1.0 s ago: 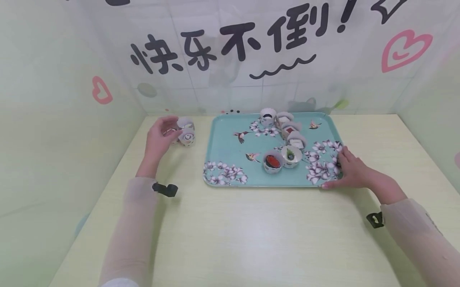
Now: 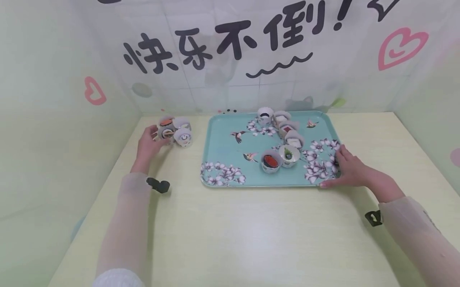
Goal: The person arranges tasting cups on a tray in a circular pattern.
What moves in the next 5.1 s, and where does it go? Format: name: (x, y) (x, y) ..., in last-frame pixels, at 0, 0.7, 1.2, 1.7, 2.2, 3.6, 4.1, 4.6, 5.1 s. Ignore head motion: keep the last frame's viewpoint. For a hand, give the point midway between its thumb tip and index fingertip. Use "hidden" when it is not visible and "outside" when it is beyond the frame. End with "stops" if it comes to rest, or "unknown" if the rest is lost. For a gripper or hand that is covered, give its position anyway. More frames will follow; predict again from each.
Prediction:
tasting cup with yellow-topped sushi roll: (167, 135) (167, 134) (166, 133) (166, 126) (181, 126) (232, 149) (246, 158) (251, 161) (251, 162)
left hand: (156, 131) (159, 133) (156, 131) (157, 126) (172, 124) (224, 147) (236, 155) (243, 159) (244, 159)

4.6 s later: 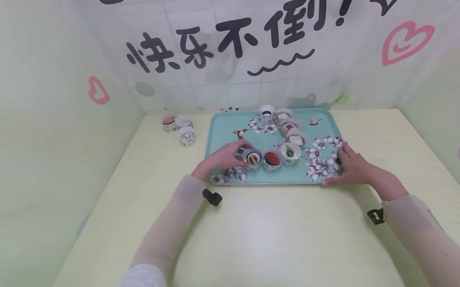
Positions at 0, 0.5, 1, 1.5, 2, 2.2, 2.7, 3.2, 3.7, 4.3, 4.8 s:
tasting cup with white swirl-marked sushi: (187, 136) (187, 136) (187, 136) (187, 136) (187, 136) (187, 136) (187, 136) (186, 135) (187, 135) (190, 133) (196, 131)
left hand: (245, 157) (245, 157) (234, 151) (217, 136) (192, 122) (185, 123) (178, 127) (180, 132) (180, 133) (182, 129) (188, 127)

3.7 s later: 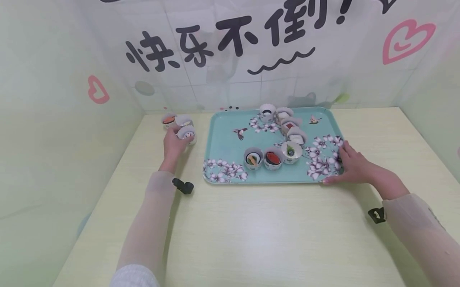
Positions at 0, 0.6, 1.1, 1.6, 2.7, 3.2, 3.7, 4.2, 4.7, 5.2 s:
tasting cup with white swirl-marked sushi: (187, 135) (190, 132) (196, 130) (205, 128) (228, 132) (240, 138) (246, 143) stops
left hand: (180, 132) (182, 129) (188, 126) (197, 125) (221, 128) (234, 135) (240, 140) (239, 141) (228, 135) (210, 127)

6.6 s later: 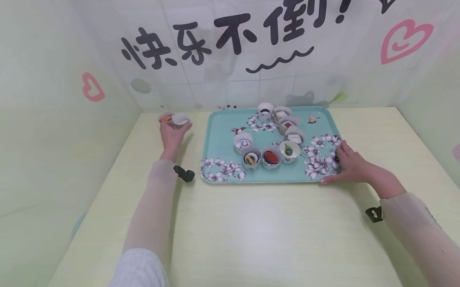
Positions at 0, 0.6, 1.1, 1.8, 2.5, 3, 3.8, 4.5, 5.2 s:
tasting cup with pale white sushi: (180, 121) (183, 121) (187, 121) (195, 118) (220, 122) (235, 125) (240, 128) stops
left hand: (176, 122) (178, 122) (181, 122) (188, 119) (212, 120) (227, 125) (231, 128) (218, 119) (188, 109)

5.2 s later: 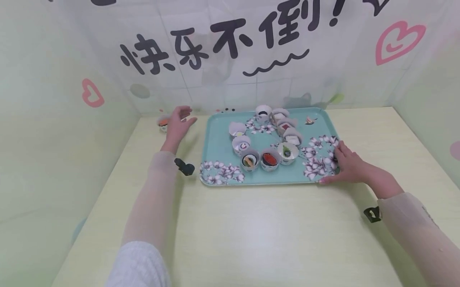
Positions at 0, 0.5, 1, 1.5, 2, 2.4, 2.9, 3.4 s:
tasting cup with orange salmon sushi: (164, 124) (164, 124) (166, 124) (167, 124) (168, 125) (175, 122) (199, 112) (232, 110)
left hand: (187, 112) (159, 114) (157, 121) (158, 122) (162, 125) (168, 119) (192, 110) (224, 108)

